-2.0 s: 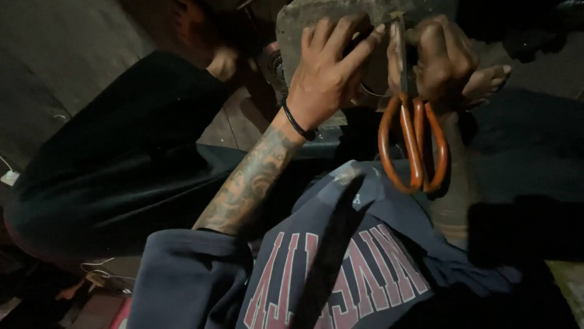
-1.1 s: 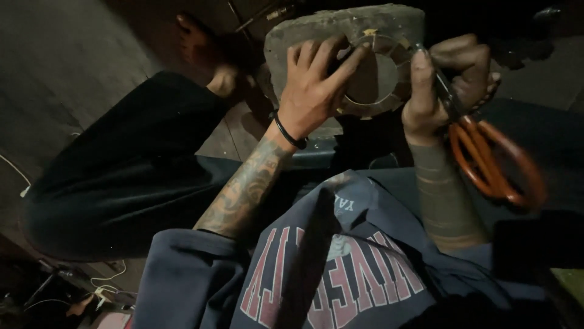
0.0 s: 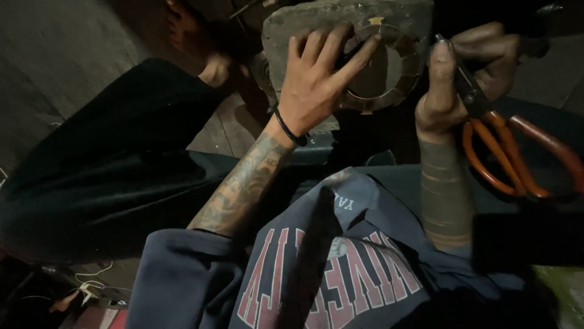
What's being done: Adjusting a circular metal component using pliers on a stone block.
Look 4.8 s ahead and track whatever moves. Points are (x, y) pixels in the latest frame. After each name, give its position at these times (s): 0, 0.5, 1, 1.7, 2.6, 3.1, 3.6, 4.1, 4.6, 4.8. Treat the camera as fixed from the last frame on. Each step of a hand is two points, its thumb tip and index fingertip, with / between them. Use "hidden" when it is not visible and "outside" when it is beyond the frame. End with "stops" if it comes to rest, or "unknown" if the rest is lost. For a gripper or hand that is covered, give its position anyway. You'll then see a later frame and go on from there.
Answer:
orange-handled scissors: (493, 123) (454, 143) (395, 163) (375, 157) (365, 123) (365, 129) (368, 145) (521, 13) outside (502, 5)
metal clutch plate ring: (376, 68) (374, 68) (363, 61) (363, 61) (363, 61) (363, 61) (363, 61) (357, 51) (362, 44) (362, 44)
left hand: (352, 63)/(374, 34) (354, 62)/(363, 10) (392, 171)/(402, 127) (366, 164)/(378, 134) (362, 139)/(370, 104) (363, 144)/(371, 105) (367, 152)/(375, 117) (362, 98)/(346, 12) (361, 92)/(360, 10) (364, 92)/(361, 11)
right hand: (451, 49)/(461, 53) (428, 58)/(434, 57) (433, 105)/(434, 100) outside/(581, 220) (509, 208)/(477, 199) (553, 161)/(583, 154) (367, 115)/(365, 94) (448, 24)/(449, 6) (405, 20)/(431, 3) (402, 17)/(417, 6)

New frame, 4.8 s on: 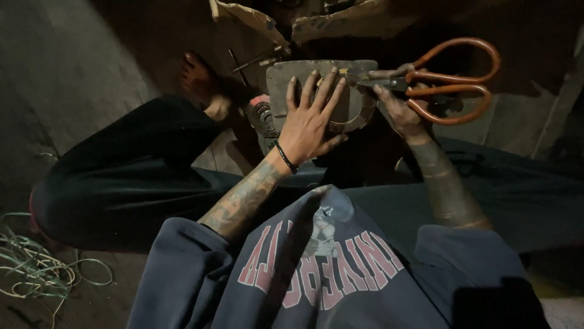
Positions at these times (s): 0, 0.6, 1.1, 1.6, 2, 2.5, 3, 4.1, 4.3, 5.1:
orange-handled scissors: (427, 82) (435, 74) (438, 67) (456, 74) (369, 142) (357, 138) (369, 136) (362, 143) (360, 146) (415, 96)
left hand: (345, 136)/(344, 80) (345, 138)/(347, 82) (347, 137)/(348, 84) (356, 142)/(351, 84) (349, 150)/(357, 122) (323, 125)/(332, 114) (319, 118)/(334, 119) (319, 106)/(337, 105) (323, 108)/(342, 102) (328, 99)/(326, 71)
right hand: (369, 86)/(379, 80) (386, 88)/(387, 74) (392, 106)/(384, 80) (397, 81)/(409, 65) (370, 94)/(371, 93) (380, 106)/(368, 92) (377, 123)/(372, 112) (368, 139)/(369, 124) (368, 137)/(365, 128) (394, 115)/(400, 106)

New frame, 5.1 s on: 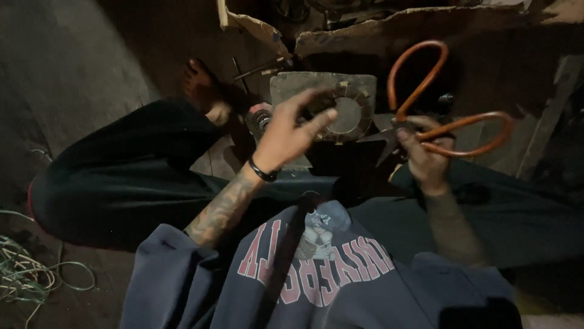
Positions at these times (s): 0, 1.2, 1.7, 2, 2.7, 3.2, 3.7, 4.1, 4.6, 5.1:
orange-handled scissors: (415, 117) (397, 123) (396, 125) (399, 121) (412, 89) (415, 91) (418, 94) (411, 99) (413, 102) (410, 105)
left hand: (338, 116)/(336, 89) (352, 142)/(353, 142) (352, 142)/(349, 141) (352, 135)/(345, 131) (339, 148)/(345, 91) (340, 149)/(348, 92) (343, 146)/(349, 94) stops
right hand: (395, 133)/(401, 125) (372, 145)/(372, 137) (363, 138)/(368, 141) (371, 128)/(376, 130) (386, 95)/(382, 93) (383, 100)/(388, 92) (388, 94)/(389, 93) (382, 101)/(384, 98) (390, 103)/(388, 102) (385, 100)/(385, 103)

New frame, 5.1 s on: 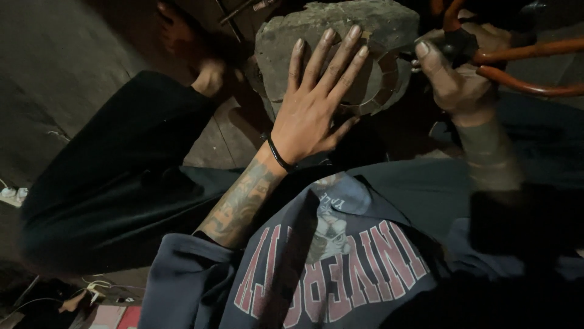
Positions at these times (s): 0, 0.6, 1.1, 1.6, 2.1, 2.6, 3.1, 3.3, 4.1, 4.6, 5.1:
orange-handled scissors: (469, 44) (461, 48) (456, 51) (440, 67) (440, 71) (431, 77) (411, 100) (417, 97) (418, 90) stops
metal clutch plate ring: (361, 78) (363, 80) (367, 97) (368, 87) (365, 81) (362, 82) (357, 83) (358, 82) (359, 84) (356, 83) (352, 83)
left hand: (359, 118)/(364, 51) (360, 121)/(366, 57) (368, 127)/(369, 64) (376, 124)/(362, 59) (361, 120)/(374, 71) (365, 121)/(374, 71) (362, 120)/(369, 73) (365, 118)/(370, 71) (365, 119)/(375, 73) (364, 115)/(372, 72) (361, 115)/(371, 69)
right hand: (424, 41)/(426, 42) (416, 49)/(417, 47) (407, 57)/(413, 47) (411, 67)/(420, 59) (411, 64)/(415, 60) (399, 69)/(409, 72) (388, 91)/(393, 65) (392, 104)/(390, 63) (394, 85)/(393, 60) (400, 93)/(395, 61) (398, 90)/(396, 59)

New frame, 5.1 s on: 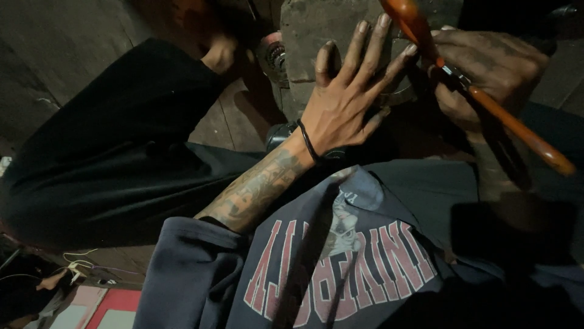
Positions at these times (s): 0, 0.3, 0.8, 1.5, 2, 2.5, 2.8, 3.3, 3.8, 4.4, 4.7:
orange-handled scissors: (456, 77) (447, 80) (458, 78) (530, 60) (515, 38) (514, 36) (491, 36) (500, 32) (513, 23) (545, 67) (559, 50)
metal clutch plate ring: (391, 64) (389, 65) (390, 68) (406, 77) (404, 77) (406, 79) (405, 79) (403, 79) (404, 87) (402, 84) (381, 76)
left hand: (389, 101)/(407, 52) (390, 98)/(407, 52) (400, 107)/(407, 53) (398, 116)/(411, 50) (392, 120)/(405, 50) (397, 122)/(408, 52) (395, 119)/(404, 54) (393, 118)/(404, 53) (394, 122)/(407, 57) (382, 74)/(404, 37) (367, 66)/(389, 25)
right hand: (433, 78)/(435, 43) (423, 83)/(431, 44) (436, 60)/(445, 36) (480, 46)/(494, 50) (464, 36)/(476, 34) (467, 31)/(468, 34) (451, 44)/(456, 35) (456, 36)/(458, 29) (462, 41)/(461, 37) (498, 60)/(500, 59) (504, 41)/(507, 57)

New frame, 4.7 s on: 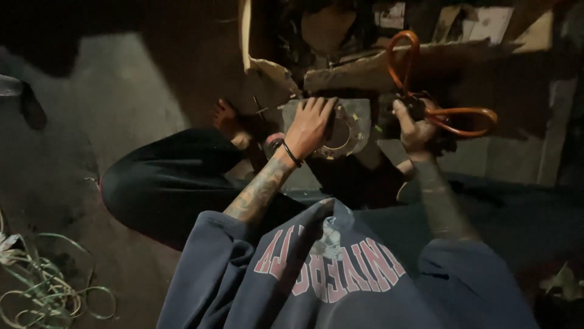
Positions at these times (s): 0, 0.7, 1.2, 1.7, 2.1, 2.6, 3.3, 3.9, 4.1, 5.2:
orange-handled scissors: (423, 102) (437, 98) (365, 153) (354, 143) (350, 142) (350, 139) (347, 141) (349, 135) (353, 131) (338, 157)
metal clutch plate ring: (334, 131) (340, 122) (343, 109) (343, 109) (343, 109) (343, 109) (343, 109) (338, 115) (340, 117) (332, 134)
left hand: (325, 127)/(332, 98) (323, 127)/(320, 98) (329, 131)/(347, 129) (326, 138)/(335, 130) (331, 142)/(341, 133) (336, 139)/(345, 132) (328, 138)/(337, 135) (326, 130)/(328, 87) (327, 117)/(327, 86) (322, 106)/(324, 104)
right hand: (393, 100)/(401, 110) (404, 101)/(412, 101) (368, 134)/(363, 130) (356, 156)/(373, 121) (357, 145)/(362, 111) (357, 145)/(359, 112) (358, 146)/(359, 113) (357, 141)/(361, 116) (362, 139)/(365, 115) (346, 153)/(346, 136)

